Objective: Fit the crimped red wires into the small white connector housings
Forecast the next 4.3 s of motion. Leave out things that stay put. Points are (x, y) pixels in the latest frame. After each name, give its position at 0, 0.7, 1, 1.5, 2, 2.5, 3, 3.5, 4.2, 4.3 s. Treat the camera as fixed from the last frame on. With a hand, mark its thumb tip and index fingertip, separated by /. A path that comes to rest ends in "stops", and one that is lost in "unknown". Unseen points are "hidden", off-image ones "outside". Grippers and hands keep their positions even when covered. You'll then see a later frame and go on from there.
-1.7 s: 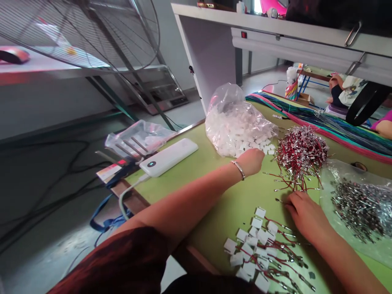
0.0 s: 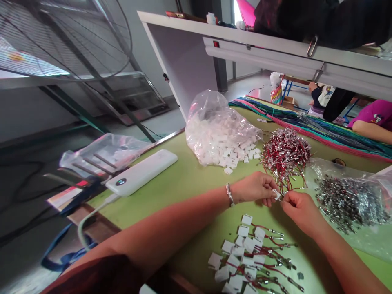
small white connector housing: (277, 195) (267, 205) (255, 218) stops
crimped red wire: (282, 198) (275, 222) (271, 231) stops
crimped red wire: hidden hidden hidden hidden hidden (280, 189) (285, 190) (284, 201) (278, 189) (277, 189)
left hand: (281, 197)/(279, 195) (267, 212)/(267, 211) (270, 205)/(265, 208) (282, 196)/(304, 194) unknown
right hand: (282, 201)/(288, 211) (293, 193)/(294, 202) (297, 189)/(296, 192) (287, 192)/(282, 191) (332, 185)/(333, 189) (320, 183)/(319, 186) (287, 191)/(286, 194) (282, 200)/(285, 207) (287, 193)/(281, 194) (289, 191)/(285, 192)

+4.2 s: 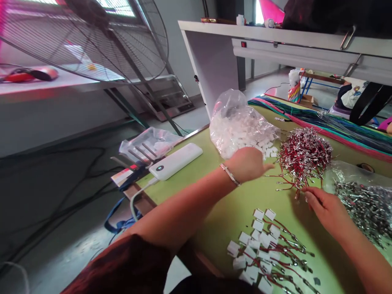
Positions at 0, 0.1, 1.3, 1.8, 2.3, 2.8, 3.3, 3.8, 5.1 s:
small white connector housing: hidden hidden (293, 186) (294, 186) (294, 187) (296, 195) (282, 220) stops
crimped red wire: (295, 189) (294, 189) (303, 192) (300, 197) (301, 202) (299, 202) (297, 236) stops
left hand: (277, 170)/(261, 170) (264, 168)/(251, 168) (293, 191)/(297, 185) (295, 192)/(297, 187) (295, 194)/(297, 191) (298, 197)/(299, 196) (281, 193)/(278, 188) (289, 191)/(282, 187) (267, 174)/(267, 172)
right hand: (304, 195)/(298, 195) (307, 193)/(302, 194) (307, 194)/(303, 201) (300, 198)/(303, 210) (300, 202)/(307, 213) (299, 195)/(299, 210) (294, 208)/(299, 222) (294, 195)/(289, 193) (299, 197)/(296, 200)

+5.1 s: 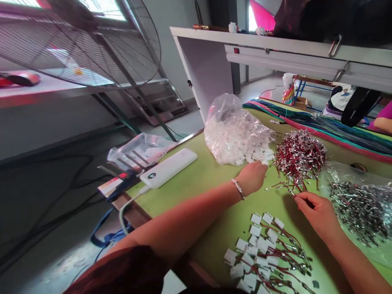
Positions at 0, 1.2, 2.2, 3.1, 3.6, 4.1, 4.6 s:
crimped red wire: (290, 190) (295, 198) (294, 197) (300, 189) (292, 191) (296, 189) (297, 192)
left hand: (264, 176)/(264, 175) (293, 205)/(293, 198) (293, 206)/(292, 200) (293, 197)/(301, 194) (288, 190)/(293, 196) (293, 189)/(291, 198) (292, 192)/(290, 200)
right hand: (296, 198)/(293, 202) (295, 200)/(297, 211) (296, 203)/(299, 215) (311, 186)/(308, 194) (332, 190)/(331, 193) (305, 191)/(302, 194) (300, 195)/(297, 199)

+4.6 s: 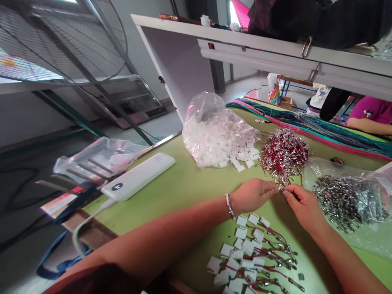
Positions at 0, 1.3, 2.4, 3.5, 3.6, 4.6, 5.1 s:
small white connector housing: hidden hidden hidden (253, 168) (252, 168) (264, 183) (264, 188)
crimped red wire: (281, 189) (277, 195) (264, 219) stops
crimped red wire: hidden hidden hidden (258, 185) (256, 184) (272, 185) (271, 187)
left hand: (276, 191)/(275, 199) (272, 199)/(274, 202) (244, 170)/(245, 170) (256, 164)/(256, 166) (256, 164)/(256, 165) (269, 178)/(267, 181) (270, 184)/(266, 184)
right hand: (283, 192)/(281, 197) (280, 199)/(283, 209) (316, 186)/(316, 189) (260, 184)/(260, 186) (261, 183)/(260, 185) (277, 189)/(273, 192) (277, 191)/(276, 197)

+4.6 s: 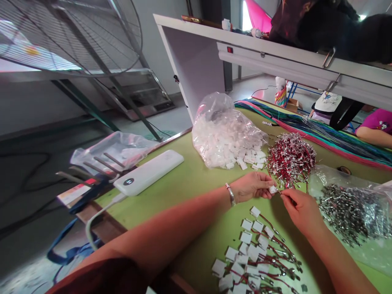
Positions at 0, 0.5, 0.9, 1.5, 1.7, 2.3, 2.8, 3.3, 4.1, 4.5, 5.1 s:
small white connector housing: (273, 189) (273, 194) (276, 197) (277, 198) (271, 186) hidden hidden hidden (257, 214) (257, 216) (251, 219)
crimped red wire: (279, 192) (279, 194) (280, 195) (282, 199) (286, 190) (280, 189) (282, 191) (283, 191) (280, 195) (267, 210) hidden
left hand: (278, 185)/(275, 187) (279, 192)/(274, 190) (282, 198)/(276, 196) (282, 199)/(277, 196) (277, 187)/(272, 184) (277, 189)/(286, 188) (279, 191)/(277, 198) (283, 190)/(279, 198) (278, 196)/(279, 202) (254, 163)/(256, 163) (257, 167)/(256, 169)
right hand: (284, 196)/(280, 198) (284, 199)/(283, 204) (282, 199)/(280, 205) (280, 200)/(282, 207) (288, 195)/(286, 204) (284, 198)/(277, 189) (289, 193)/(284, 190) (288, 190)/(286, 190) (282, 195)/(282, 199) (279, 213)/(282, 217) (315, 191)/(312, 195)

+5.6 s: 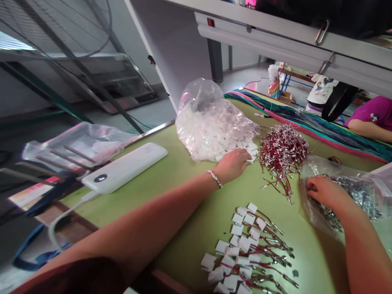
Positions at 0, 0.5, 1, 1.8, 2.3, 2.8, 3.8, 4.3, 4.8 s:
small white connector housing: hidden (260, 170) (267, 180) (265, 189) (262, 186) hidden hidden (246, 203) (246, 203)
crimped red wire: (268, 185) (267, 184) (274, 181) (270, 186) (273, 194) (271, 197) (274, 189) (263, 214) (272, 213)
left hand: (250, 161)/(251, 162) (263, 171)/(263, 171) (269, 181)/(273, 180) (268, 190)/(269, 191) (262, 189)/(265, 191) (271, 195)/(268, 197) (266, 191)/(267, 195) (267, 173)/(268, 177) (273, 189)/(273, 185)
right hand: (310, 190)/(309, 191) (272, 185)/(269, 187) (279, 183)/(276, 183) (275, 191)/(276, 196) (288, 187)/(288, 193) (311, 186)/(312, 191) (274, 190)/(277, 201) (280, 213)/(281, 222) (317, 185)/(317, 191)

